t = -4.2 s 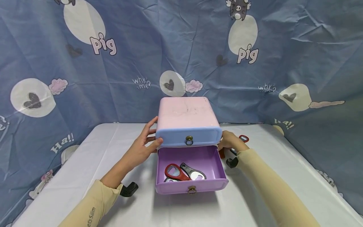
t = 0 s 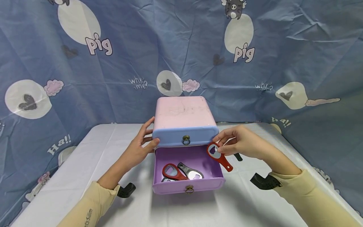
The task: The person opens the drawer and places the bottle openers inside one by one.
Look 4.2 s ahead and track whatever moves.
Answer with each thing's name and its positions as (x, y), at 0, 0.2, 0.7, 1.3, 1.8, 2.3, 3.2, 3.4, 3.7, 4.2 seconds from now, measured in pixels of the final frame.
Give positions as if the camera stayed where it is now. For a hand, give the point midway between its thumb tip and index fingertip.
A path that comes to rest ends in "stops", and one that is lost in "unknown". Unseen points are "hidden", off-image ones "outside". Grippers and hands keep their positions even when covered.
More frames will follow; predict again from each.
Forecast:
red bottle opener: (218, 155) (214, 157) (207, 162) (202, 166) stops
right hand: (212, 148) (207, 150) (198, 156) (197, 157) (193, 170) (185, 208) (186, 208) (188, 205) (188, 205) (190, 194)

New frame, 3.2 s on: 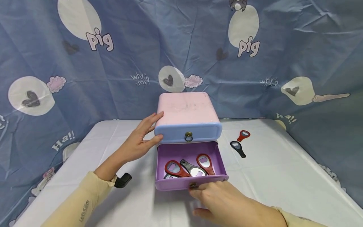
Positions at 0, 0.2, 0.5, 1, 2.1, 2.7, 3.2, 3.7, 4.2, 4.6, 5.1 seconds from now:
purple middle drawer: (191, 168) (191, 169) (191, 168) (190, 167) (186, 151) stops
left hand: (158, 125) (159, 126) (160, 126) (159, 127) (161, 134) unknown
right hand: (189, 205) (190, 202) (191, 202) (193, 191) (187, 163) (190, 173) (186, 177) (186, 180) (187, 172) stops

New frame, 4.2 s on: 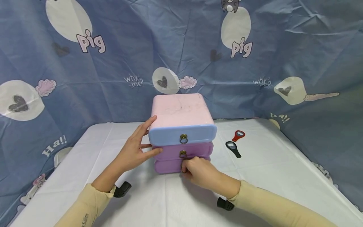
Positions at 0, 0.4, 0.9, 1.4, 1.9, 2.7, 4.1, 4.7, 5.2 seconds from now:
purple bottom drawer: (180, 165) (180, 165) (180, 165) (180, 168) (182, 176) (184, 185) stops
right hand: (182, 174) (182, 173) (181, 173) (180, 176) (181, 194) (185, 217) (224, 147) (230, 136) (232, 140)

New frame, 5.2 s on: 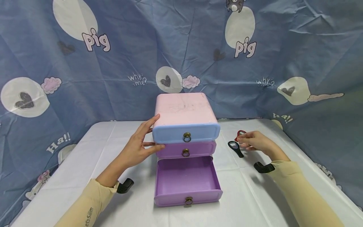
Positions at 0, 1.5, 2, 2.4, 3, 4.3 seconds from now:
black bottle opener: (235, 148) (233, 148) (236, 145) (246, 134) (241, 134) (223, 151)
right hand: (234, 139) (229, 146) (232, 142) (242, 130) (237, 129) (218, 147)

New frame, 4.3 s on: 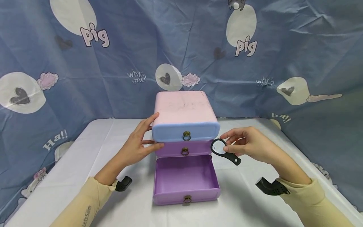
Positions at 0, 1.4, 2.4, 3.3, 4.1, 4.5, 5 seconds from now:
black bottle opener: (224, 151) (188, 177) (177, 186) stops
right hand: (218, 146) (181, 173) (176, 177) (191, 153) (222, 122) (233, 113) (242, 114)

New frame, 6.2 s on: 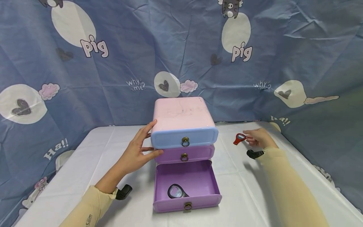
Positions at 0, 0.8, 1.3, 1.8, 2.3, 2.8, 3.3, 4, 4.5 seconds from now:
right hand: (242, 133) (238, 137) (238, 139) (237, 143) (237, 143) (238, 140) (240, 140) (239, 138) (235, 141)

